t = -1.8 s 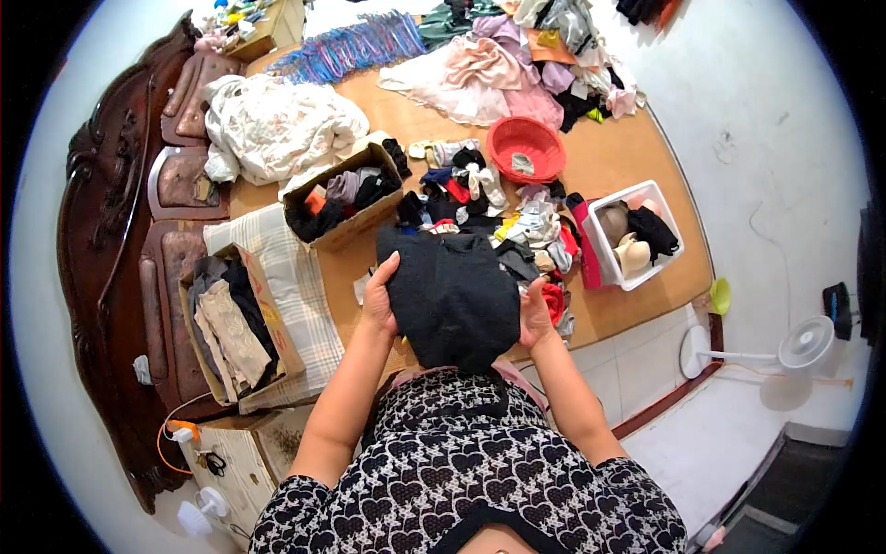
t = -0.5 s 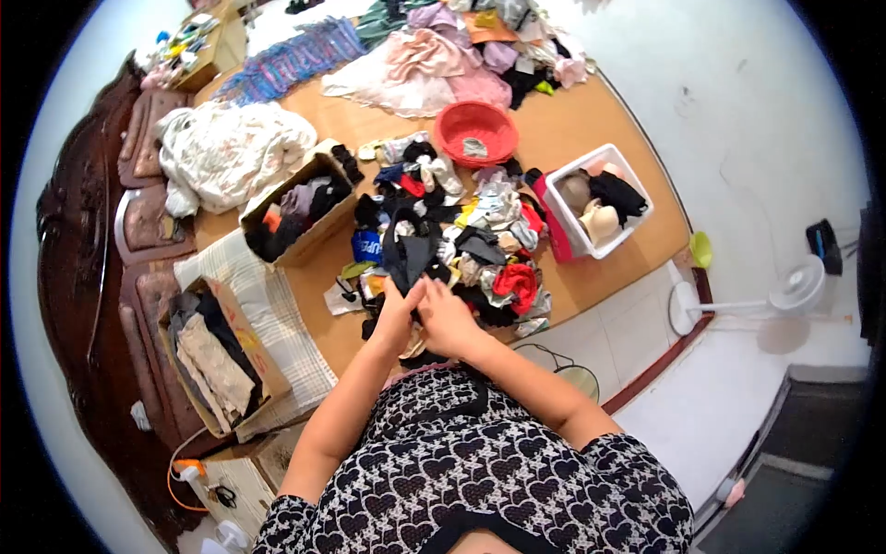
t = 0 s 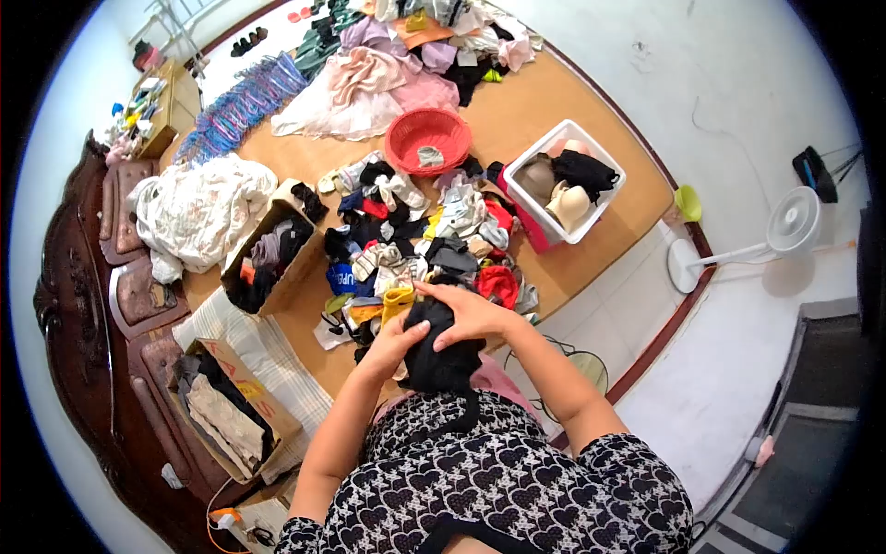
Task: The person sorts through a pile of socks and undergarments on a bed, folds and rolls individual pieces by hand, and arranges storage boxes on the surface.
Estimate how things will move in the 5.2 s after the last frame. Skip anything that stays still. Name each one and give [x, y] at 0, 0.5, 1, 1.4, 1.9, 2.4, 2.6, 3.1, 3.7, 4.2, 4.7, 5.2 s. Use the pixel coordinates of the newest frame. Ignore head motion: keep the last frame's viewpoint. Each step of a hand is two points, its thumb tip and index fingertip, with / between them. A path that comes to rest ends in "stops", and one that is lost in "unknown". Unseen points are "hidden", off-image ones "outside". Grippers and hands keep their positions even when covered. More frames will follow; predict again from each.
plain black bra: [438, 353] [526, 253] [567, 140] stops
black lace bra: hidden [409, 213] [409, 213] [409, 213] [409, 213] [390, 219] [410, 208] [445, 242] [479, 271] [491, 268] [565, 202] [554, 164]
left hand: [428, 324]/[436, 313] [468, 277]/[460, 266] [470, 291]/[466, 291] [462, 294]/[457, 292] [391, 233]/[389, 219] [384, 247]/[377, 235] [394, 258]/[391, 244] [425, 304]/[417, 294] [462, 308]/[454, 299] [470, 290]/[470, 285] [483, 287]/[479, 290] [462, 294]/[464, 298]
right hand: [439, 350]/[417, 288] [537, 253]/[546, 231] [556, 162]/[560, 151] [548, 165]/[557, 159] [538, 201]/[533, 192] [470, 275]/[464, 273] [455, 265]/[441, 270] [469, 268]/[462, 260] [486, 296]/[477, 283] [500, 293]/[494, 272] [563, 218]/[557, 214] [550, 177]/[572, 178]

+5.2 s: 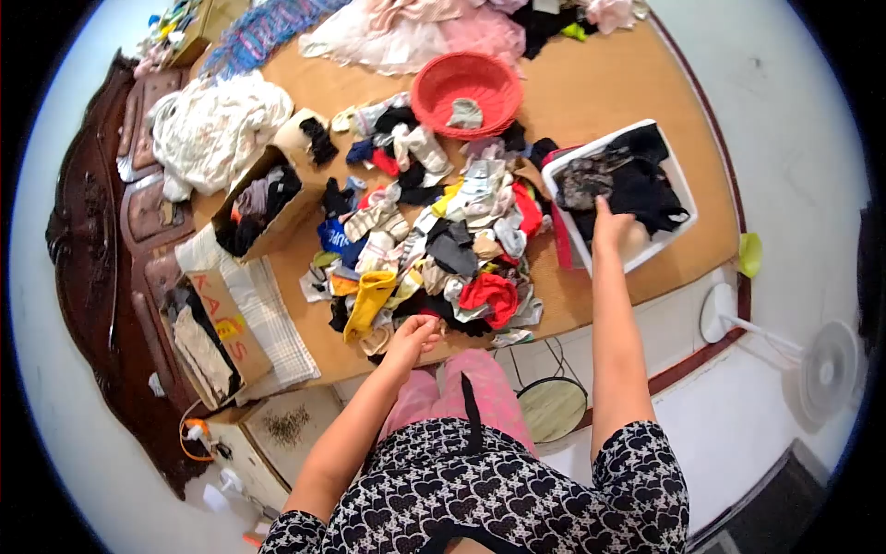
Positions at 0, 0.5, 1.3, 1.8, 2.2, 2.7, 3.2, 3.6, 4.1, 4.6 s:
red underwear: [489, 298] [489, 298] [494, 267] [460, 253] [427, 286] [389, 324] [323, 373] [343, 372] [354, 357] [343, 404]
yellow sock: [368, 302] [372, 290] [418, 262] [346, 279] [313, 294] stops
blue sock with white lettering: [335, 237] [335, 237] [380, 238] [344, 240] hidden hidden hidden hidden hidden hidden
left hand: [430, 321]/[435, 322] [381, 309]/[346, 281] [425, 267]/[423, 248] [361, 307]/[351, 302] [391, 299]/[406, 284] [328, 315]/[340, 305] [379, 402]/[365, 344] [313, 343]/[346, 331] [300, 348]/[317, 326] [330, 390]/[330, 379]
right hand: [600, 196]/[629, 205] [586, 202]/[588, 183] [494, 267]/[485, 260] [491, 235]/[480, 234] [469, 270]/[448, 265] [462, 308]/[453, 288] [333, 397]/[331, 356] [380, 376]/[391, 346] [450, 336]/[461, 317] [367, 386]/[358, 363]

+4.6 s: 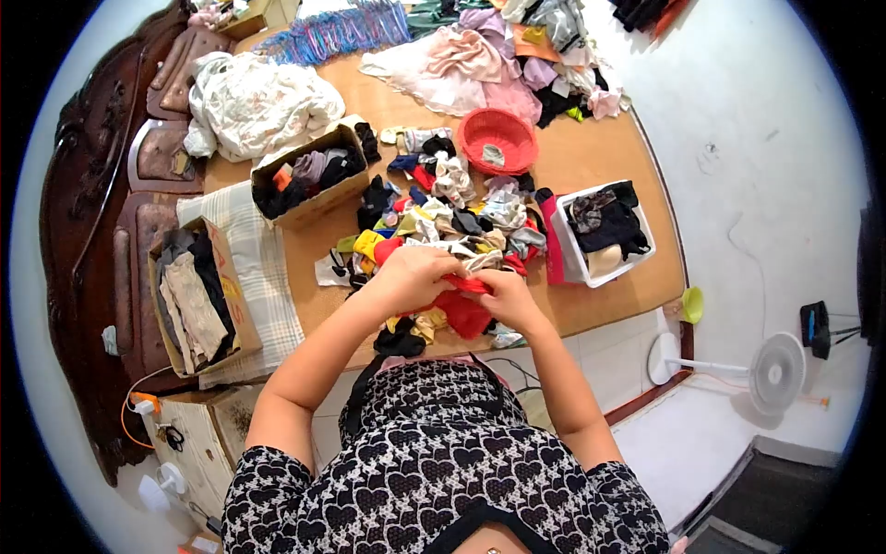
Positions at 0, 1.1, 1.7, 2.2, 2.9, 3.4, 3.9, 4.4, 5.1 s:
red underwear: [461, 302] [454, 255] [464, 232] [470, 256] [454, 276] [462, 295] [487, 276] [473, 274] [442, 257]
left hand: [452, 287]/[457, 275] [407, 202]/[404, 203] [464, 271]/[472, 231] [450, 262]/[461, 248] [459, 253]/[463, 242] [476, 305]/[476, 283] [474, 318]/[480, 298] [471, 267]/[475, 241] [442, 239]/[438, 217]
right hand: [469, 298]/[467, 276] [510, 245]/[511, 245] [489, 227]/[469, 225] [468, 274]/[479, 220] [460, 286]/[460, 274] [473, 273]/[481, 262] [526, 211]/[528, 211] [449, 275]/[430, 280] [451, 265]/[445, 254]

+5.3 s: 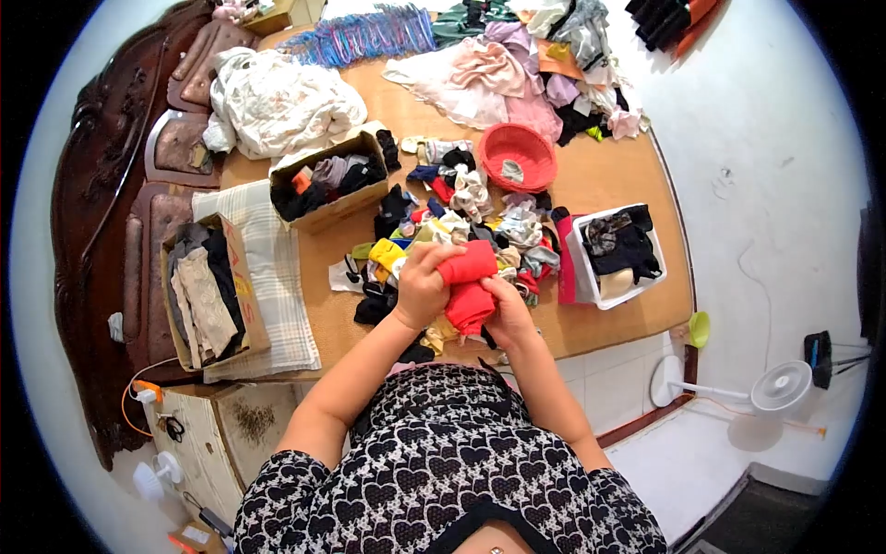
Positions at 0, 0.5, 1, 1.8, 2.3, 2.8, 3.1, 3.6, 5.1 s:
red underwear: [469, 283] [495, 277] [463, 279] [465, 277] [463, 278] [481, 319] [479, 313] [480, 312] [471, 277]
left hand: [453, 271]/[462, 258] [458, 303]/[459, 283] [455, 274]/[456, 259] [488, 316]/[447, 254] [460, 282]/[458, 267] [478, 305]/[485, 296] [460, 304]/[476, 296] [467, 300]/[466, 274] [445, 268]/[469, 267]
right hand: [483, 277]/[471, 271] [501, 277]/[498, 257] [496, 268]/[472, 263] [477, 279]/[476, 279] [497, 274]/[484, 273] [483, 274]/[480, 277] [500, 277]/[491, 277] [481, 276]/[473, 277] [496, 262]/[496, 256]

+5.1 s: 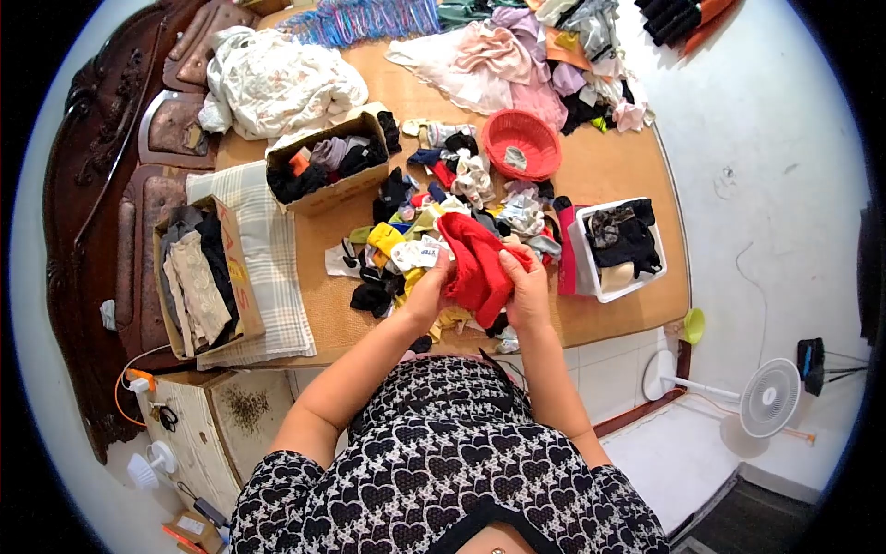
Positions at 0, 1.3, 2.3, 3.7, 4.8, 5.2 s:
red underwear: [478, 267] [478, 271] [474, 261] [482, 310] [474, 275] [478, 259]
left hand: [451, 257]/[475, 257] [459, 279]/[469, 267] [463, 264]/[467, 253] [478, 298]/[504, 288] [476, 273]/[492, 288] [477, 274]/[471, 230]
right hand: [505, 252]/[504, 246] [478, 284]/[492, 245] [492, 275]/[499, 237] [500, 259]/[478, 260] [494, 287]/[491, 276] [495, 269]/[494, 267]

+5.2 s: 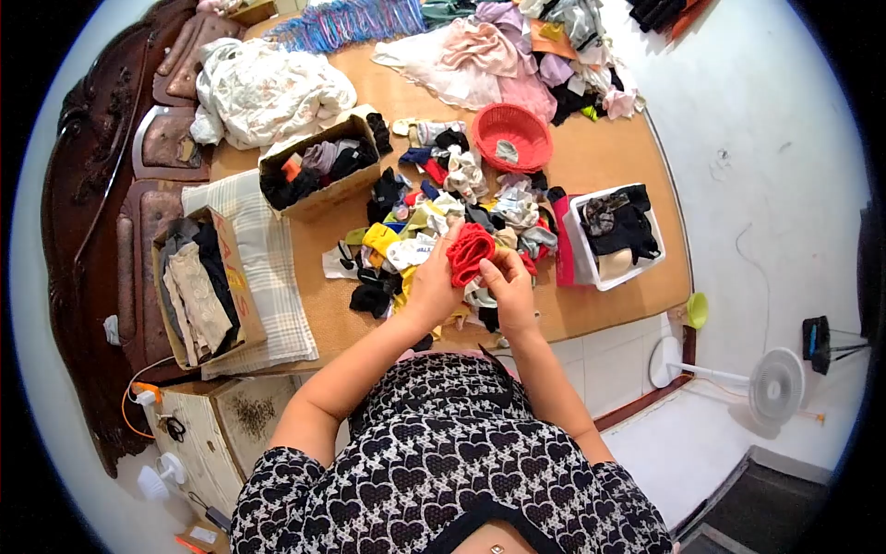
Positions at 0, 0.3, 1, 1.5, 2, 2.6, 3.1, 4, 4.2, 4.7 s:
red underwear: [469, 252] [477, 257] [466, 256] [461, 270] [449, 272] [392, 231] [350, 135] stops
yellow sock: [382, 240] [382, 240] [382, 240] [382, 240] [382, 240] [382, 240] [382, 240] [444, 261] [446, 261] [449, 286]
left hand: [468, 267]/[460, 223] [485, 287]/[461, 230] [475, 271]/[462, 240] [445, 260]/[456, 254] [434, 260]/[456, 257] [395, 218]/[394, 214] [399, 209]/[387, 201] [401, 283]/[377, 269] [415, 297]/[392, 281] [411, 303]/[375, 306]
right hand: [485, 260]/[485, 258] [478, 265]/[481, 262] [476, 268]/[473, 261] [490, 262]/[476, 257] [483, 266]/[470, 261] [466, 272]/[463, 267] [475, 298]/[472, 298] [538, 299]/[538, 298] [569, 288]/[558, 294] [620, 273]/[610, 267]

